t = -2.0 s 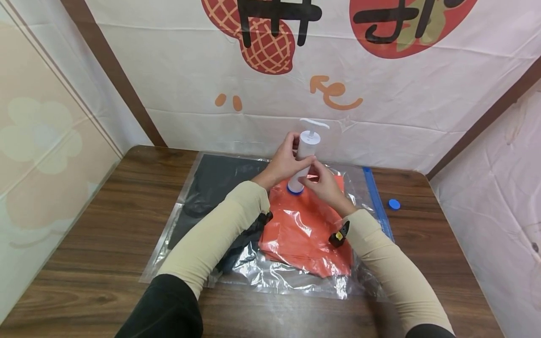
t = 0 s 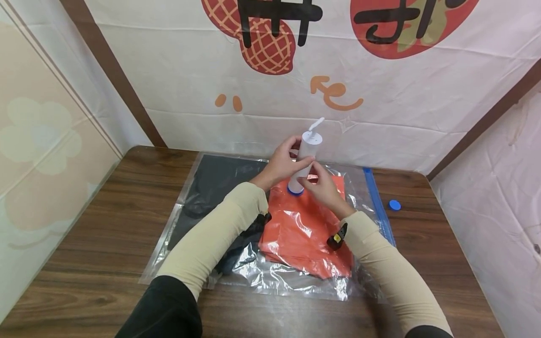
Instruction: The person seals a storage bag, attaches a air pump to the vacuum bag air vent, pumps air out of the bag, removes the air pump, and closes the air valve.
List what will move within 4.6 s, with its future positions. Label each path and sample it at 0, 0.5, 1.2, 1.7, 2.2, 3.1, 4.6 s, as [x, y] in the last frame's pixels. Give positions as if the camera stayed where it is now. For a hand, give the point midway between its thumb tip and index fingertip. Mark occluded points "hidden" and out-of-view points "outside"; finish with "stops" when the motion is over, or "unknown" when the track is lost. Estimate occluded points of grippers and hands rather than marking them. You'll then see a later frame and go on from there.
right hand: [288, 170] [289, 170] [289, 170] [288, 170] [289, 171] [305, 159] [291, 130]

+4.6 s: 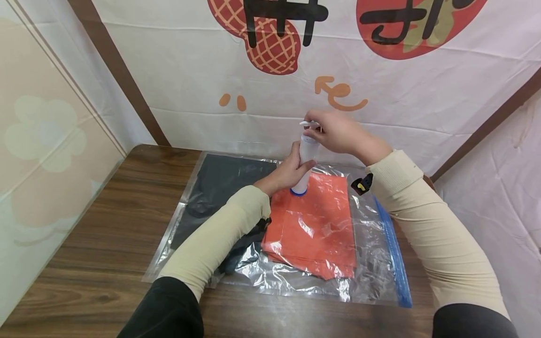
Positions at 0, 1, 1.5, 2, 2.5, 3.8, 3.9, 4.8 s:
right hand: [295, 130] [305, 100] [313, 65] [317, 42] [308, 87] [299, 129] [300, 126] [317, 57]

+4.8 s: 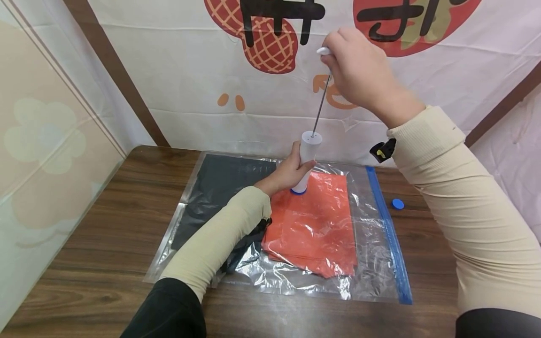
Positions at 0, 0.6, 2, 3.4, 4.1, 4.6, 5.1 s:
right hand: [314, 55] [314, 53] [297, 129] [314, 44] [305, 78] [297, 118] [296, 130]

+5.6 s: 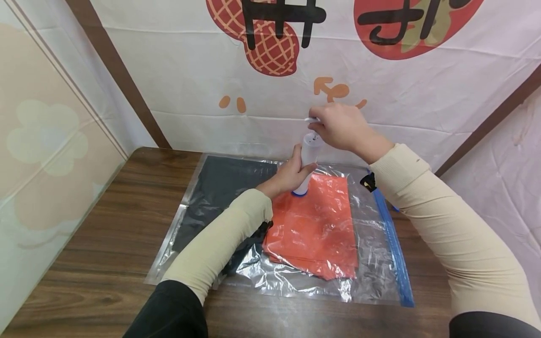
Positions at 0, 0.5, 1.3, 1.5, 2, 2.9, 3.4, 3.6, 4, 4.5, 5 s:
right hand: [300, 125] [304, 92] [321, 37] [315, 48] [304, 107] [300, 131] [303, 119] [306, 104] [313, 78] [322, 45] [314, 68]

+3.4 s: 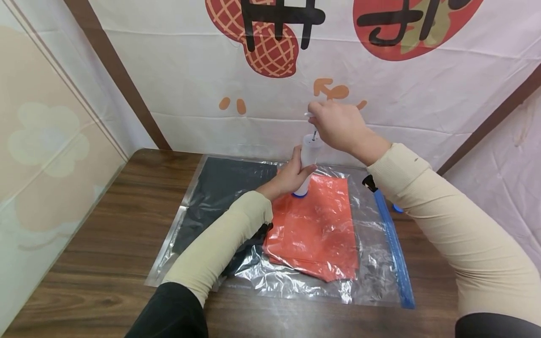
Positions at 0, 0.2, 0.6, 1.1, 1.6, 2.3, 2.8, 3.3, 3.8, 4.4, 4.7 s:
right hand: [303, 120] [306, 105] [313, 79] [321, 46] [314, 69] [301, 126] [299, 134] [304, 116] [310, 70] [312, 60] [307, 98]

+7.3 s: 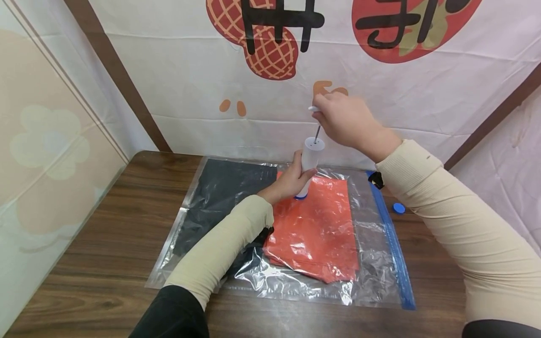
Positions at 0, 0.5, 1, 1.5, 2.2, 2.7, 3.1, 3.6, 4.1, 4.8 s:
right hand: [306, 114] [300, 134] [301, 128] [309, 86] [306, 96] [300, 131] [299, 136] [303, 118] [313, 77] [306, 106]

